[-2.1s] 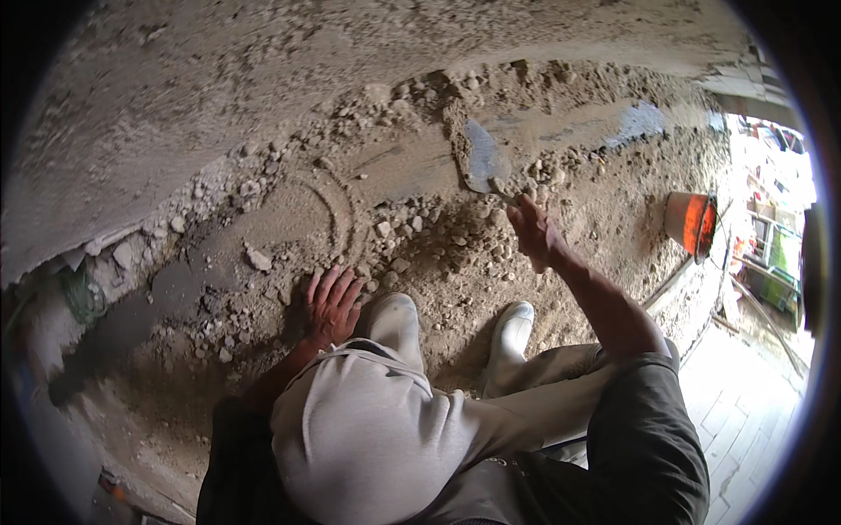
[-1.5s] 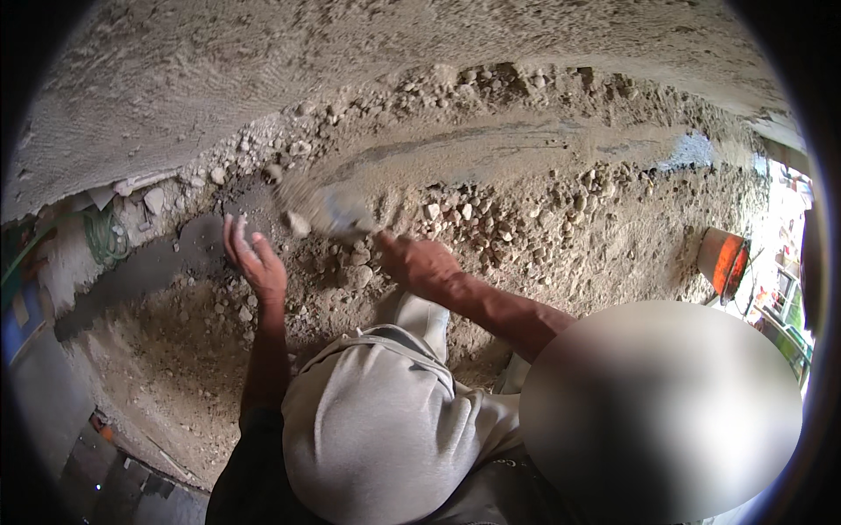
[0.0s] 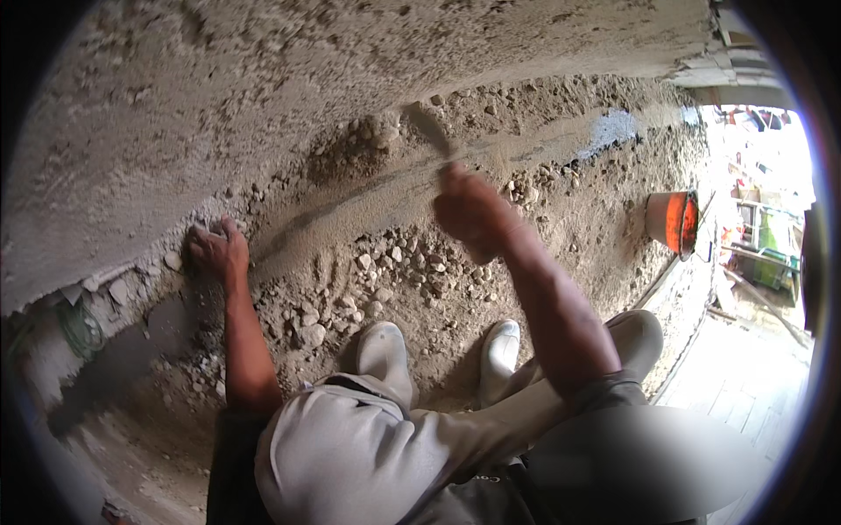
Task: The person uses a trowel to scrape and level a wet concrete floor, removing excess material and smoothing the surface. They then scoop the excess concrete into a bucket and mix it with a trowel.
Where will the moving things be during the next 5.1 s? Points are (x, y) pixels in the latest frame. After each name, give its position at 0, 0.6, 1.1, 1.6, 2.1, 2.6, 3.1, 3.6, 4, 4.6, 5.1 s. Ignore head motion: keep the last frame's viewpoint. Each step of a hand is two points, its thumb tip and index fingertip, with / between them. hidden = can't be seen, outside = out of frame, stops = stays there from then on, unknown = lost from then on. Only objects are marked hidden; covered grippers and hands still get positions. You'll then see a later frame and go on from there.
metal trowel with wooden handle: (432, 134) (388, 167) (376, 162) (273, 232) (279, 206) (249, 183) (235, 229) (210, 257) (225, 220) (275, 170) (265, 191)
left hand: (230, 215)/(197, 226) (252, 192)/(215, 205) (189, 235)/(166, 249) (179, 239)/(164, 245) (190, 221)/(172, 235) (184, 226)/(181, 231) (179, 258)/(181, 262) (161, 253)/(154, 256) (203, 250)/(201, 248) (225, 230)/(228, 223) (227, 236)/(220, 229)
right hand: (461, 210)/(476, 206) (373, 253)/(380, 252) (379, 240)/(379, 226) (328, 292)/(313, 284) (299, 291)/(296, 259) (298, 207)/(294, 190) (289, 242)/(284, 226) (260, 247)/(254, 238) (278, 229)/(273, 211) (330, 193)/(333, 178) (324, 207)/(323, 193)

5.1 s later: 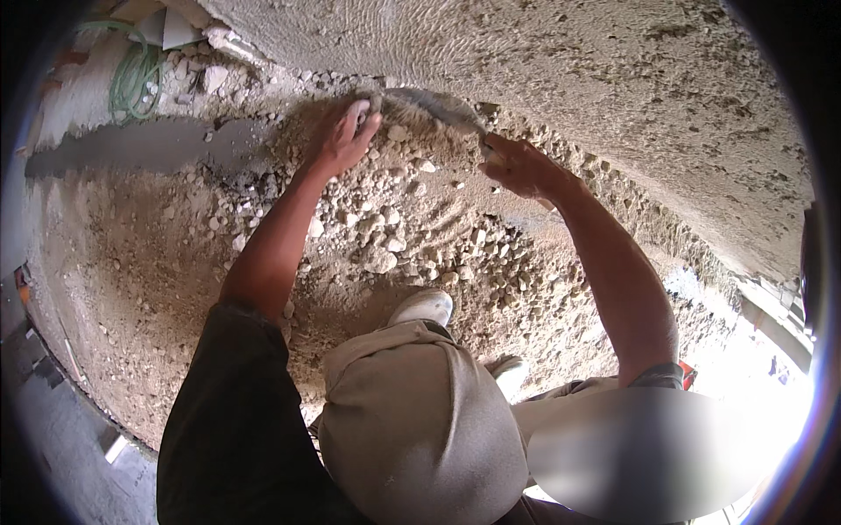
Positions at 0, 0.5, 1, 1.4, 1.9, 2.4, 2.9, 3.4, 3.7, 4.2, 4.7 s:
metal trowel with wooden handle: (447, 110) (432, 104) (522, 188) (408, 165) (375, 125) (537, 200) (386, 208) (586, 185) (492, 139) (542, 175) (536, 162)
left hand: (379, 114)/(366, 103) (367, 249)/(369, 243) (285, 125)/(262, 110) (338, 139)/(343, 116) (254, 242)/(264, 230) (365, 101)/(340, 74) (321, 100)/(305, 94) (319, 175)/(286, 150) (429, 133)/(384, 98) (441, 149)/(415, 119) (427, 154)/(438, 131)
right hand: (488, 166)/(491, 154) (465, 162)/(468, 148) (500, 260)/(507, 238) (403, 256)/(412, 233) (408, 210)/(399, 184) (512, 268)/(522, 248) (419, 271)/(427, 249) (526, 230)/(538, 231) (434, 208)/(447, 202) (497, 242)/(504, 243) (527, 244)/(529, 218)

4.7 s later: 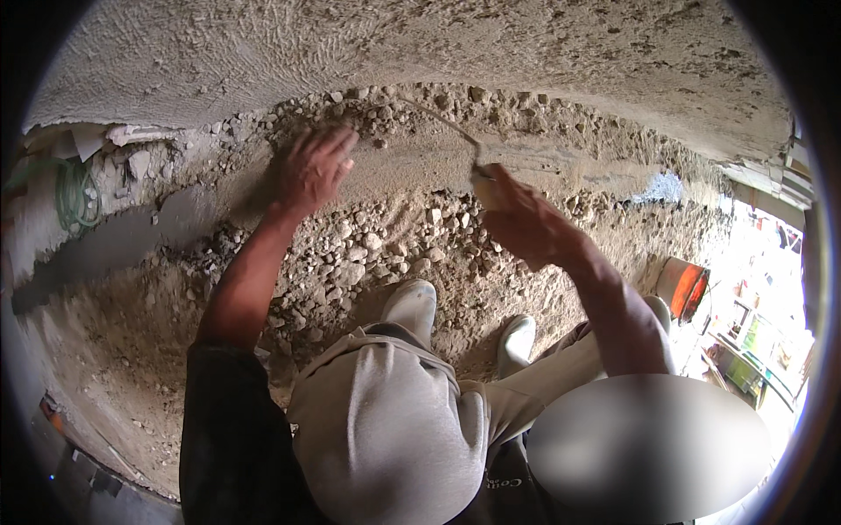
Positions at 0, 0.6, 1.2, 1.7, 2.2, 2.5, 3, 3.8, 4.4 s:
metal trowel with wooden handle: (451, 127) (431, 130) (422, 126) (415, 134) (426, 134) (426, 139) (435, 140) (425, 148) (520, 157)
left hand: (349, 159)/(353, 132) (289, 148)/(268, 122) (301, 128)/(267, 115) (296, 129)/(268, 113) (300, 131)/(272, 115) (304, 131)/(275, 115) (303, 129)/(274, 112) (353, 131)/(351, 111) (360, 132)/(376, 122)
right hand: (471, 212)/(464, 185) (489, 171)/(487, 161) (476, 169)/(478, 158) (472, 175)/(477, 166) (489, 177)/(495, 166) (491, 183)/(498, 174) (486, 187)/(487, 170) (477, 195)/(483, 181) (552, 224)/(557, 213)

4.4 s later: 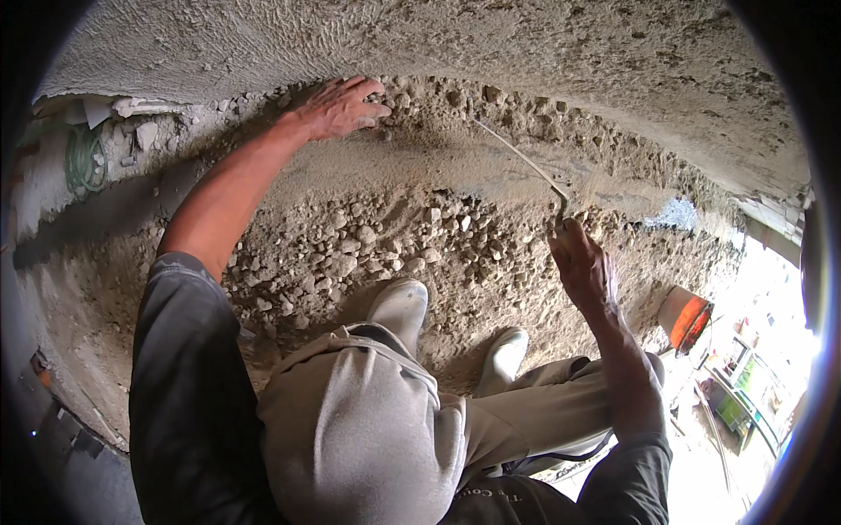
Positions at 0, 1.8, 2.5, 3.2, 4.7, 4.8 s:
metal trowel with wooden handle: (528, 163) (520, 139) (484, 116) (508, 122) (426, 78) (429, 88)
left hand: (366, 122)/(384, 112) (288, 101)/(255, 103) (324, 82)/(282, 88) (389, 90)/(347, 78) (326, 121)/(301, 106) (337, 94)/(311, 85)
right hand: (555, 238)/(562, 226) (534, 206)/(541, 193) (488, 186)/(493, 179) (501, 200)/(502, 196) (471, 131)/(477, 110) (470, 144)/(472, 122)

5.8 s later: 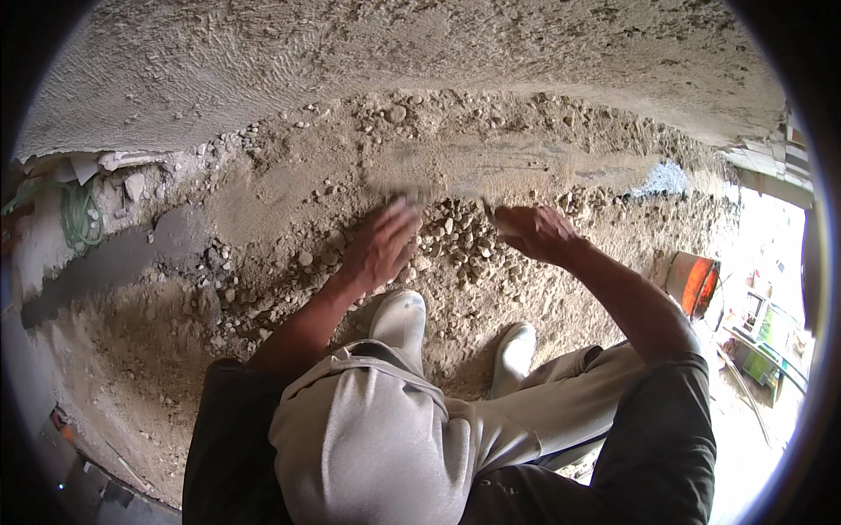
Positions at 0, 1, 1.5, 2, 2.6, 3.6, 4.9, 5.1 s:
metal trowel with wooden handle: (449, 193) (512, 169) (407, 247) (572, 243) (598, 209) (681, 189) (645, 146) (644, 163)
left hand: (416, 242)/(415, 216) (368, 231)/(379, 188) unknown
right hand: (500, 233)/(499, 218) (501, 245)/(509, 234) (462, 296)/(460, 283) (552, 285)/(563, 285) (593, 263)/(598, 257) (670, 217)/(671, 215) (655, 195)/(658, 188) (650, 203)/(653, 198)

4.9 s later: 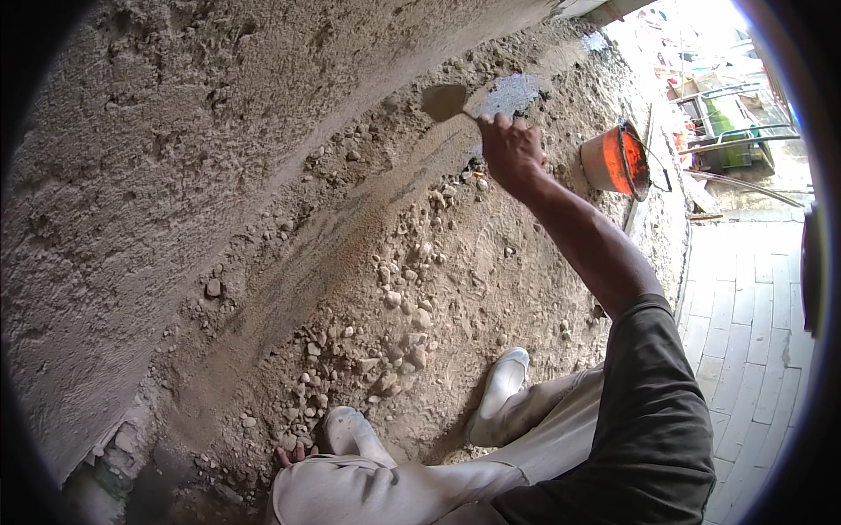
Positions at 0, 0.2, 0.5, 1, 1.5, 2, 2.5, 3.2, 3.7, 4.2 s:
metal trowel with wooden handle: (448, 102) (462, 118) (541, 156) (449, 315) (396, 296) (398, 323) (283, 400) (250, 389) (317, 334) (225, 455)
right hand: (495, 140)/(495, 128) (497, 151)/(499, 142) (542, 205)/(547, 196) (496, 351)/(494, 339) (450, 339)/(449, 326) (444, 383)/(438, 365) (340, 411)/(322, 400) (288, 387)/(282, 374) (386, 339)/(372, 327) (265, 450)/(268, 439)

